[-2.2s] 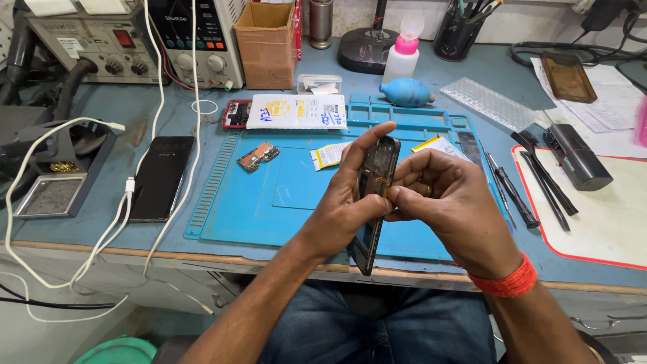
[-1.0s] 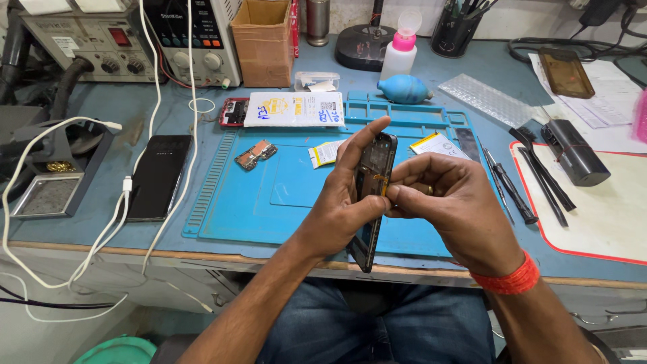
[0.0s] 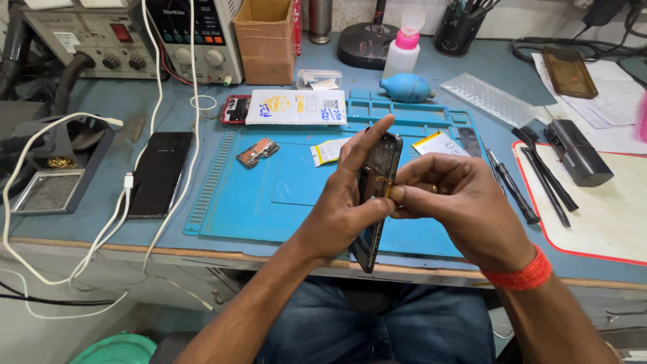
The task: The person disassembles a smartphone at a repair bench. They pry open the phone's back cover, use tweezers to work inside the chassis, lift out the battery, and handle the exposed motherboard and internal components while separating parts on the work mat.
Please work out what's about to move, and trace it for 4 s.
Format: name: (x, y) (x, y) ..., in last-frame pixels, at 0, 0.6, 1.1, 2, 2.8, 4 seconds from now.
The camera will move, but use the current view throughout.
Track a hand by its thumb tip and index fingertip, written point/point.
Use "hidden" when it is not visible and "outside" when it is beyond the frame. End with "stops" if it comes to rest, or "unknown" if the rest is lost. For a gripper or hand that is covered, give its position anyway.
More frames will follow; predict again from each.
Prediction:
left hand: (385, 210)/(386, 120) (390, 216)/(384, 122) (392, 217)/(384, 123) (396, 214)/(388, 120) (393, 218)/(390, 125) (404, 217)/(395, 132)
right hand: (403, 191)/(395, 184) (400, 197)/(392, 190) (402, 200)/(398, 194) (407, 197)/(399, 192) (404, 200)/(397, 197) (403, 197)/(400, 197)

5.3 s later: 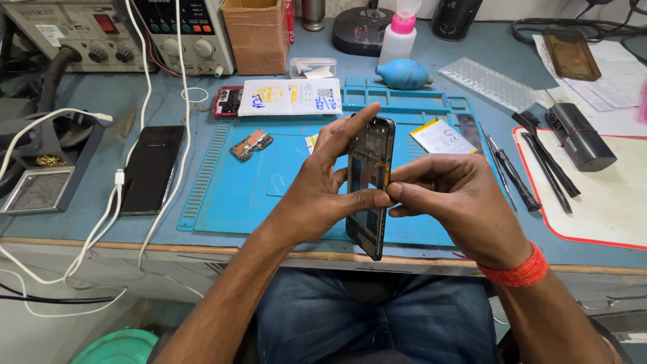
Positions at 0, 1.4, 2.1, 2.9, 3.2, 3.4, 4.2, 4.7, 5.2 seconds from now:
opened smartphone chassis: (370, 189) (375, 189) (375, 190) (371, 192) (356, 185) (352, 165) (397, 217) stops
left hand: (390, 207)/(374, 106) (396, 207)/(380, 110) (397, 209)/(380, 110) (388, 205)/(379, 113) (369, 165)/(348, 116) (357, 146)/(327, 114) (368, 221)/(365, 209) stops
right hand: (401, 186)/(391, 180) (402, 188)/(398, 189) (404, 189)/(399, 189) (397, 186)/(390, 184) (376, 191)/(369, 173) (374, 194)/(371, 167) (420, 233)/(410, 208) stops

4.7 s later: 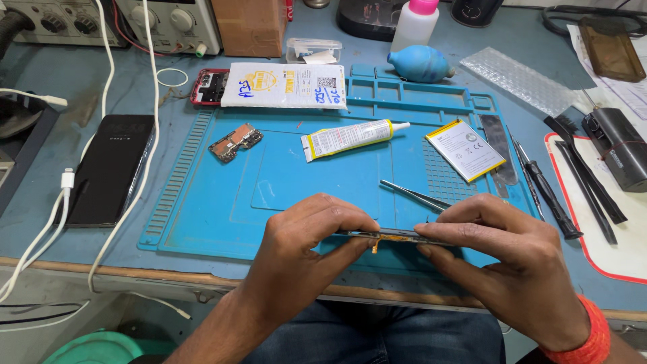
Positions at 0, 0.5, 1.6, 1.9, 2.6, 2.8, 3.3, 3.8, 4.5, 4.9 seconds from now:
opened smartphone chassis: (404, 239) (401, 237) (386, 230) (385, 225) (386, 217) (386, 220) (389, 223) (387, 219) (385, 206) (389, 213)
left hand: (372, 243)/(370, 228) (367, 241)/(368, 229) (364, 235)/(366, 227) (366, 227)/(370, 219) (368, 222)/(373, 210) (369, 223)/(364, 212) (370, 228)/(363, 216) (371, 226)/(367, 205) (395, 168)/(388, 119) (402, 176)/(399, 134)
right hand: (428, 255)/(420, 228) (425, 251)/(418, 225) (412, 253)/(398, 229) (405, 236)/(395, 221) (404, 228)/(398, 211) (406, 231)/(404, 216) (404, 234)/(412, 216) (410, 233)/(403, 213) (448, 176)/(432, 162) (431, 193)/(434, 166)

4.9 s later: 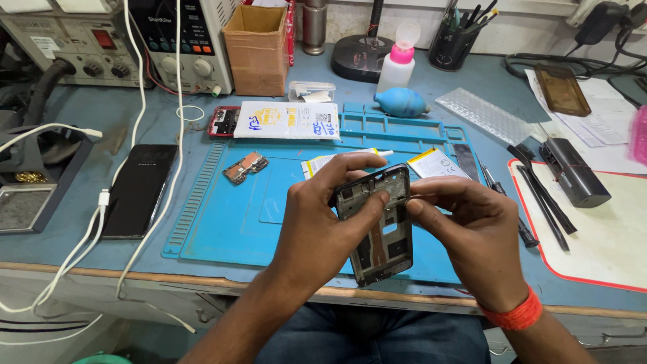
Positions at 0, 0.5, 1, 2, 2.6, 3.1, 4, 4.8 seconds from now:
left hand: (387, 194)/(382, 159) (396, 208)/(387, 173) (399, 208)/(379, 176) (402, 215)/(373, 180) (400, 215)/(373, 180) (404, 219)/(382, 188) (392, 206)/(368, 178) (349, 207)/(339, 180)
right hand: (413, 209)/(415, 186) (413, 211)/(414, 192) (411, 214)/(412, 197) (412, 222)/(410, 194) (419, 213)/(405, 197) (413, 220)/(405, 200) (404, 215)/(393, 194) (450, 215)/(457, 202)

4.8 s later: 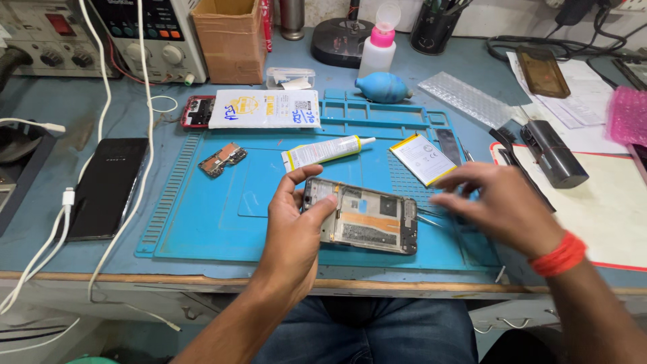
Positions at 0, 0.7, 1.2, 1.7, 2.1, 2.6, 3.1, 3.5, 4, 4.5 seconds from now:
opened smartphone chassis: (360, 216) (358, 225) (380, 235) stops
metal tweezers: (433, 221) (430, 207) (428, 194) (407, 200) stops
left hand: (333, 197)/(322, 170) (324, 217)/(317, 178) (344, 226)/(346, 197) (359, 275)/(342, 210) (358, 272)/(348, 215) (358, 270)/(346, 216) (358, 268)/(347, 215) (357, 267)/(346, 217) (356, 267)/(355, 186) (358, 269)/(350, 174)
right hand: (435, 201)/(441, 188) (425, 196)/(436, 189) (406, 210)/(405, 194) (384, 215)/(385, 205) (383, 215)/(384, 204) (382, 213)/(384, 205) (381, 212)/(379, 205) (381, 211)/(382, 205) (378, 212)/(375, 204) (379, 211)/(376, 201)

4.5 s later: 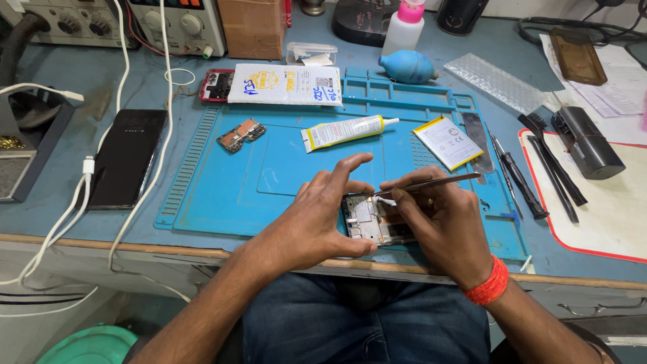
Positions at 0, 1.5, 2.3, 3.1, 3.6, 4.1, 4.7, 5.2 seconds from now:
opened smartphone chassis: (392, 217) (392, 217) (392, 217) (392, 216) (392, 216) (393, 216) (394, 216) (405, 213)
metal tweezers: (427, 184) (426, 183) (429, 188) (423, 185) (426, 188) (422, 188) (426, 186) (471, 207)
right hand: (397, 195)/(393, 186) (396, 195)/(392, 187) (400, 198)/(397, 190) (393, 197)/(394, 188) (395, 198)/(394, 189) (392, 197)/(390, 189) (396, 196)/(393, 188) (425, 203)/(433, 189)

